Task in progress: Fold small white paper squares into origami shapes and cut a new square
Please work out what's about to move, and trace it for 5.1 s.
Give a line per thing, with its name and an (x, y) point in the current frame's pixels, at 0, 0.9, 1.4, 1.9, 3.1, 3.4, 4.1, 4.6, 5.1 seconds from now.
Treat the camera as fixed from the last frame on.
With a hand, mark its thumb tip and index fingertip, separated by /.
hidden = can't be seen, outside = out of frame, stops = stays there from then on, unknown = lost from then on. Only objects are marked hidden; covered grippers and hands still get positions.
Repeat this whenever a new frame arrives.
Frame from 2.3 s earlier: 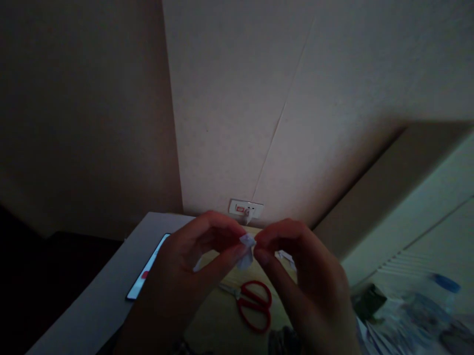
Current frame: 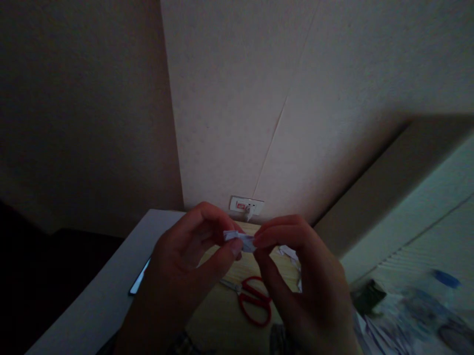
small folded white paper: (241, 241) (241, 239) (243, 242) (248, 246) (249, 249) (249, 250) (246, 244) (249, 242) (246, 240)
left hand: (239, 241)/(234, 240) (241, 237)/(244, 237) (240, 238)/(245, 239) (242, 241)/(245, 244) (234, 248)/(244, 253) (238, 243)/(245, 250) (242, 240)/(245, 245) (247, 237)/(253, 241) (244, 238)/(252, 235)
right hand: (263, 248)/(258, 254) (261, 247)/(254, 250) (257, 243)/(254, 252) (265, 245)/(263, 254) (264, 244)/(266, 255) (261, 246)/(261, 254) (260, 242)/(259, 248) (270, 233)/(266, 248) (259, 237)/(255, 248)

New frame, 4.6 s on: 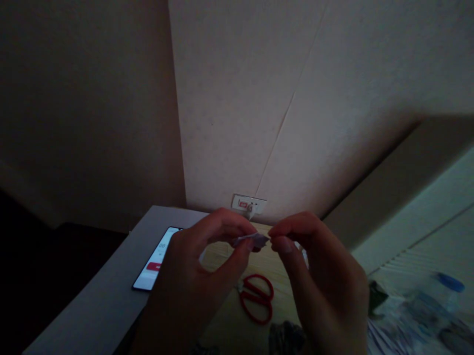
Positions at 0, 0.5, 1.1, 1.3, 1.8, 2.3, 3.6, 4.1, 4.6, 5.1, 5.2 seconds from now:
small folded white paper: (253, 241) (250, 239) (248, 250) (251, 257) (255, 264) (252, 250) (251, 246) (257, 245) (253, 241) (250, 247) (247, 244)
left hand: (251, 236)/(257, 240) (248, 237)/(257, 234) (254, 246)/(263, 255) (256, 258)/(269, 262) (270, 261)/(269, 266) (254, 246)/(260, 251) (251, 244)/(252, 261) (257, 241)/(256, 253) (248, 232)/(246, 242) (250, 239)/(249, 228) (245, 236)/(250, 229)
right hand: (275, 233)/(271, 247) (263, 237)/(260, 247) (268, 255)/(255, 266) (273, 261)/(262, 280) (274, 271)/(260, 294) (260, 250)/(266, 259) (259, 239)/(262, 259) (269, 233)/(267, 254) (258, 239)/(255, 251) (263, 244)/(265, 251) (264, 252)/(269, 254)

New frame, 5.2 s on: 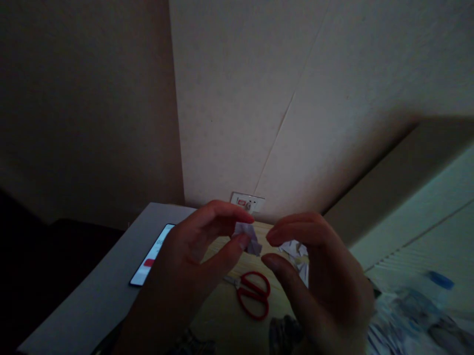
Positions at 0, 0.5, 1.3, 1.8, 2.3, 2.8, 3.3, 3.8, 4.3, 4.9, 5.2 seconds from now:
left hand: (246, 231)/(251, 224) (251, 236)/(249, 239) (249, 231)/(246, 235) (249, 230)/(245, 235) (251, 230)/(242, 234) (254, 227)/(249, 234) (259, 236)/(255, 240) (255, 236)/(250, 241) (250, 232)/(244, 242) (253, 232)/(248, 231) (249, 234)/(244, 234)
right hand: (265, 247)/(270, 248) (267, 245)/(264, 248) (263, 245)/(260, 249) (261, 247)/(258, 252) (261, 247)/(256, 251) (271, 242)/(270, 252) (274, 240)/(274, 250) (274, 238)/(273, 255) (266, 231)/(266, 243) (267, 231)/(264, 240) (268, 232)/(263, 244)

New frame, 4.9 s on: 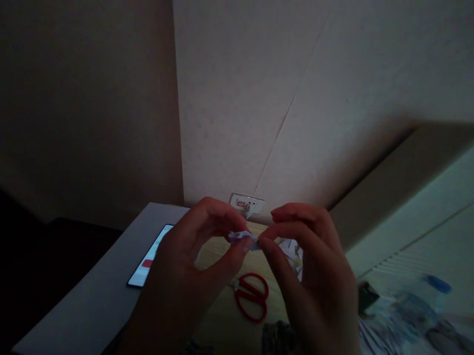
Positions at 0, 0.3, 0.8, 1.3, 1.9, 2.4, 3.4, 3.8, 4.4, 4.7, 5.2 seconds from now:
small folded white paper: (245, 240) (239, 243) (254, 244) (252, 241) (252, 239) (249, 246) (256, 256) hidden hidden hidden hidden
left hand: (251, 235)/(246, 235) (247, 237)/(241, 237) (249, 239)/(248, 227) (253, 234)/(243, 223) (252, 234)/(246, 225) (253, 239)/(252, 236) (270, 265)/(262, 261) unknown
right hand: (264, 234)/(261, 243) (266, 235)/(261, 247) (267, 237)/(262, 246) (263, 242)/(265, 240) (264, 240)/(262, 240) (264, 244)/(258, 249) (269, 258)/(266, 270) unknown

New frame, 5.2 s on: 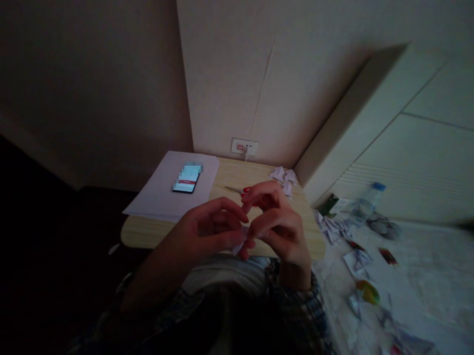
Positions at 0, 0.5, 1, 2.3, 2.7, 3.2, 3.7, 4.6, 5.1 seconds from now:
small folded white paper: (242, 238) (238, 224) (237, 228) (244, 227) (244, 236) (240, 238) (238, 237) (242, 236) (237, 234)
left hand: (252, 236)/(246, 226) (245, 221)/(237, 208) (244, 221)/(230, 216) (243, 234)/(240, 237) (245, 239)/(240, 246) (239, 237)/(236, 243) (241, 241)/(239, 241) (240, 237)/(238, 233) (237, 235)/(239, 228)
right hand: (253, 234)/(249, 245) (245, 218)/(242, 220) (244, 217)/(243, 228) (252, 220)/(252, 231) (245, 231)/(247, 243) (239, 236)/(248, 251) (241, 236)/(250, 257) (253, 237)/(247, 242) (254, 241)/(246, 240)

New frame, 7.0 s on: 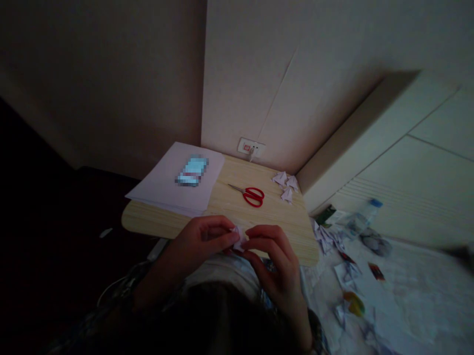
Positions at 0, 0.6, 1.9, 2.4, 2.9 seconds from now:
right hand: (246, 250)/(242, 250) (246, 251)/(242, 253) (244, 241)/(244, 253) (243, 241)/(246, 263) (246, 240)/(243, 260)

